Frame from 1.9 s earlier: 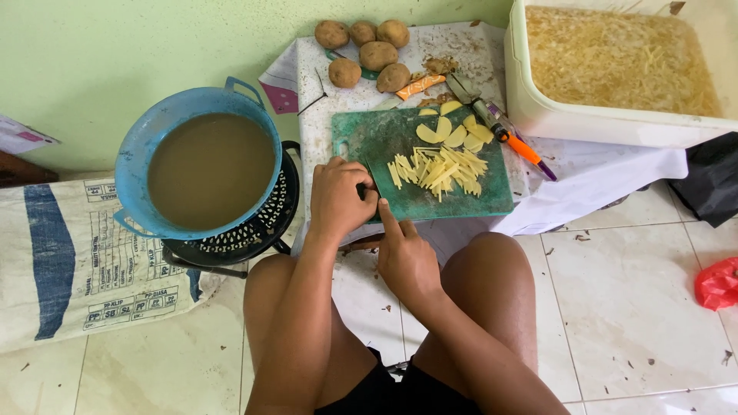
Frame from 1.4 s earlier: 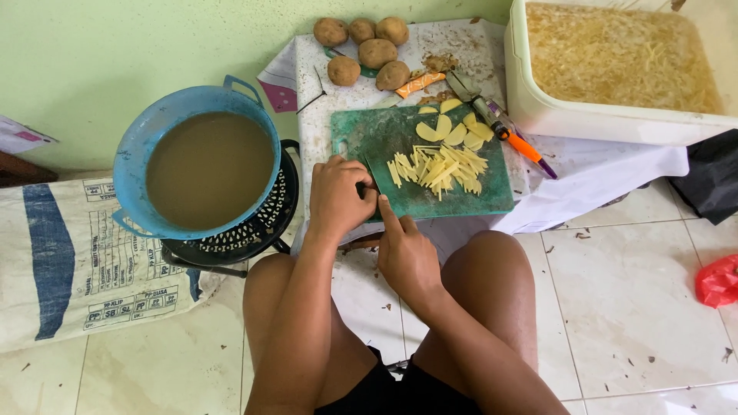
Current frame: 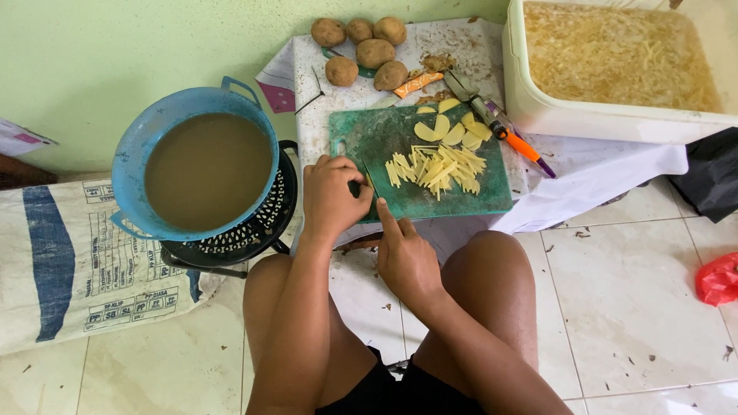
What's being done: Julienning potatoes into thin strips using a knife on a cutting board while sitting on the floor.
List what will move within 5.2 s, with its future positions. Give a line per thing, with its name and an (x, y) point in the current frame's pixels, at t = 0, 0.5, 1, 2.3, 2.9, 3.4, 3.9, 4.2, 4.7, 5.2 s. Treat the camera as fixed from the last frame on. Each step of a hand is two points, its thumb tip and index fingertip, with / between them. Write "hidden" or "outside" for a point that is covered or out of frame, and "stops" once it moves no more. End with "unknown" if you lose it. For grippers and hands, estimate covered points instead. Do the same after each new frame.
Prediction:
small kitchen knife: (376, 191) (375, 192) (374, 190) (377, 194) (377, 192) (374, 189) (395, 187) (384, 189) (380, 192) (376, 193)
left hand: (362, 189)/(364, 189) (363, 186)/(366, 184) (364, 186)/(366, 183) (363, 185)/(365, 184) (364, 186)/(365, 185) (363, 185)/(365, 184) (363, 185)/(367, 186) (350, 178)/(359, 176) (348, 177)/(355, 177) (355, 183)/(359, 181)
right hand: (391, 235)/(382, 199) (389, 237)/(381, 199) (388, 237)/(379, 199) (391, 238)/(383, 204) (394, 236)/(384, 202) (389, 233)/(379, 197) (408, 230)/(399, 195) (400, 233)/(391, 197) (397, 236)/(386, 201) (395, 237)/(384, 202)

